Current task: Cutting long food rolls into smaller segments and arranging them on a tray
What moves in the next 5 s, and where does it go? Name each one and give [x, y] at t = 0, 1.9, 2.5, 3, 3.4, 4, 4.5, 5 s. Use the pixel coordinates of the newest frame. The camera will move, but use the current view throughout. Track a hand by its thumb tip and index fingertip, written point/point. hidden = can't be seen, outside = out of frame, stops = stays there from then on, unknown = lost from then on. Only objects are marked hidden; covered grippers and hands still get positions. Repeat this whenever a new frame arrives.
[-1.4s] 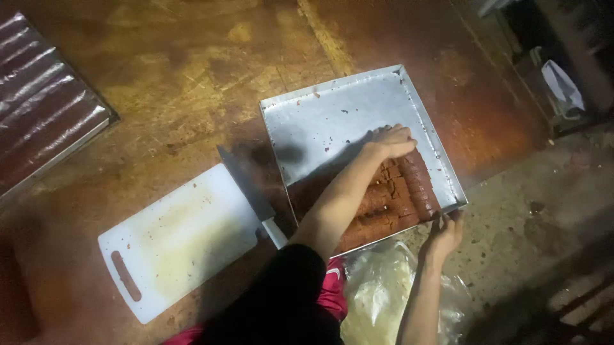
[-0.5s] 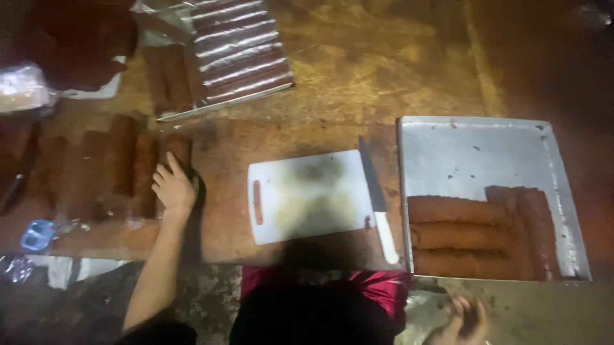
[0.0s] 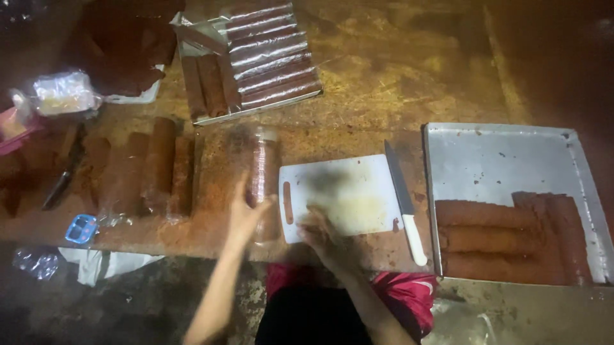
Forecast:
white-handled kitchen knife: [405, 203] [405, 203] [405, 198] [395, 222] [385, 222] [379, 196] [385, 237] [373, 206]
brown cake roll: [265, 187] [352, 194] [353, 196] [352, 192] [353, 188] [350, 188] stops
left hand: [279, 198]/[249, 170] [347, 211]/[341, 183] [360, 214]/[360, 183] [374, 201]/[377, 182] [375, 198]/[375, 187] [376, 195]/[377, 185] [366, 199]/[371, 184] [364, 200]/[365, 186]
right hand: [299, 230]/[309, 208] [453, 344]/[454, 337] [404, 234]/[414, 219] [398, 267]/[405, 241] [391, 274]/[396, 243] [381, 233]/[382, 203] [397, 281]/[394, 246] [377, 252]/[380, 222]

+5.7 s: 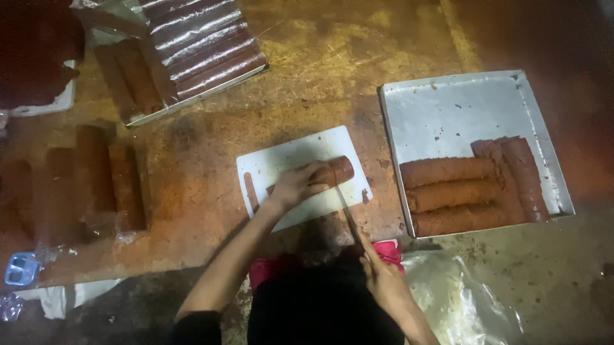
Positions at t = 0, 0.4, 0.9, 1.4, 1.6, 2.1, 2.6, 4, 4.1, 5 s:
white-handled kitchen knife: [349, 220] [339, 207] [327, 186] [347, 224] [336, 219] [309, 170] [337, 235] [327, 233] [325, 222] [307, 215]
left hand: [326, 188]/[326, 168] [322, 187]/[320, 173] [322, 183]/[319, 172] [314, 193]/[313, 176] [314, 191]/[314, 179] [315, 191]/[313, 177] [310, 196]/[311, 175] [300, 203]/[297, 177] [297, 201]/[294, 180] [299, 200]/[295, 181]
right hand: [363, 264]/[362, 233] [352, 258]/[352, 226] [331, 224]/[331, 195] [361, 277]/[361, 244] [349, 268]/[349, 236] [318, 202]/[315, 172] [353, 281]/[350, 245] [337, 270]/[336, 238] [340, 272]/[340, 239] [318, 255]/[317, 226]

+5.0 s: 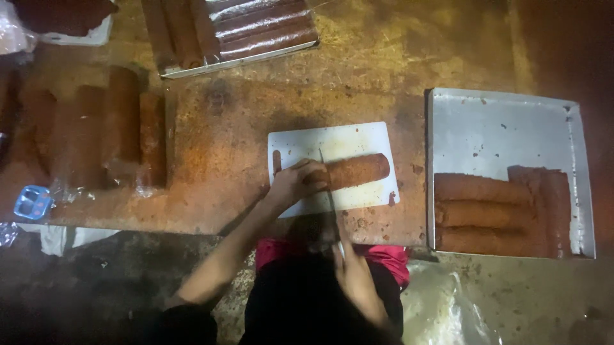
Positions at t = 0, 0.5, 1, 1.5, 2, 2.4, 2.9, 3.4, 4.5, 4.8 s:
white-handled kitchen knife: [332, 206] [339, 214] [312, 164] [342, 233] [315, 192] [325, 227] [395, 182] [414, 160] stops
brown cake roll: [341, 174] [342, 176] [340, 175] [341, 177] [340, 176] [341, 173] [340, 175] [351, 171] [591, 222] [593, 219]
left hand: [328, 189]/[327, 170] [308, 191]/[317, 177] [314, 192]/[316, 176] [291, 196]/[311, 180] [303, 196]/[310, 180] [309, 188]/[306, 174] [305, 189]/[311, 170] [333, 197]/[325, 165] [604, 179]/[585, 178] [529, 172]/[542, 148]
right hand: [335, 247]/[339, 219] [350, 270]/[352, 234] [318, 201]/[318, 169] [355, 288]/[355, 251] [322, 234]/[322, 200] [326, 258]/[328, 236] [392, 224]/[400, 227] [380, 188]/[384, 148] [601, 266]/outside [560, 290]/[586, 295]

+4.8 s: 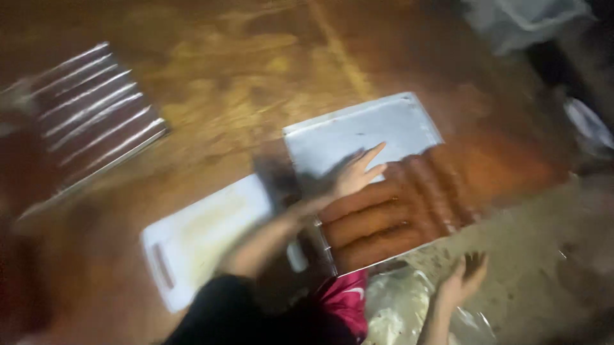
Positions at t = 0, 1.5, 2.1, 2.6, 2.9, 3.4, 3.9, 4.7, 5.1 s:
brown cake roll: hidden [115, 283] [209, 270] [268, 281] [252, 248] [215, 242] [216, 238] [193, 227] [189, 226]
clear plastic wrapping sheet: hidden [108, 270] [223, 251] [267, 260] [222, 253] [279, 195] hidden hidden hidden
left hand: [378, 168]/[379, 143] [131, 271]/[82, 259] [197, 255]/[203, 243] [262, 237]/[279, 220] [240, 249]/[253, 232] [217, 245]/[218, 231] [224, 251]/[211, 221] [212, 210]/[206, 208] [224, 227]/[210, 194]
right hand: [461, 258]/[483, 253] [176, 326]/[174, 268] [213, 240]/[198, 226] [283, 236]/[253, 224] [234, 236]/[231, 208] [344, 151]/[328, 142] unknown

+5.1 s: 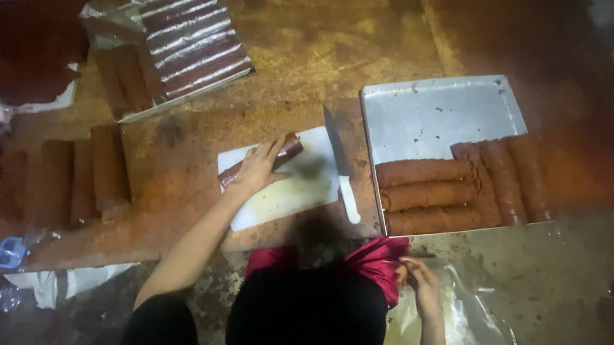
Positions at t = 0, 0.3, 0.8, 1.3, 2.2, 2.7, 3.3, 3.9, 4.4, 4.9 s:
brown cake roll: [261, 162] [264, 165] [261, 167] [257, 162] [279, 152] [286, 138] [308, 121] [291, 163] stops
small clear plastic strip: hidden hidden [225, 151] [224, 127] [252, 112] [276, 97] [283, 69] hidden hidden [120, 235]
left hand: [290, 171]/[284, 138] [285, 162]/[286, 141] [227, 141]/[232, 143] [225, 126]/[233, 129] [259, 111]/[264, 116] [283, 96]/[286, 100] [297, 63]/[299, 67] [226, 87]/[233, 98] [272, 165]/[262, 158] [292, 158]/[300, 136]
right hand: [411, 269]/[404, 263] [365, 222]/[359, 215] [346, 207]/[356, 190] stops

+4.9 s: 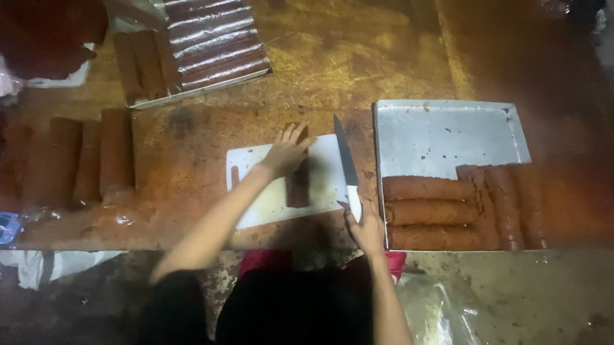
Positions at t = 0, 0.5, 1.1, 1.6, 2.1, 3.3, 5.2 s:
white-handled kitchen knife: [349, 171] [349, 171] [349, 171] [349, 171] [351, 176] [351, 214] [328, 200]
brown cake roll: [297, 168] [281, 167] [286, 173] [285, 178] [295, 180] stops
left hand: [298, 161]/[308, 139] [280, 176]/[292, 166] [299, 190]/[291, 164] [298, 193]/[292, 165] [306, 197]/[303, 171] [325, 185]/[329, 169] [322, 187]/[322, 176]
right hand: [348, 212]/[357, 197] [338, 216]/[352, 197] outside/[44, 137] [302, 221]/[314, 202] [347, 214]/[356, 206] [352, 263]/[361, 240] [333, 248]/[336, 219]

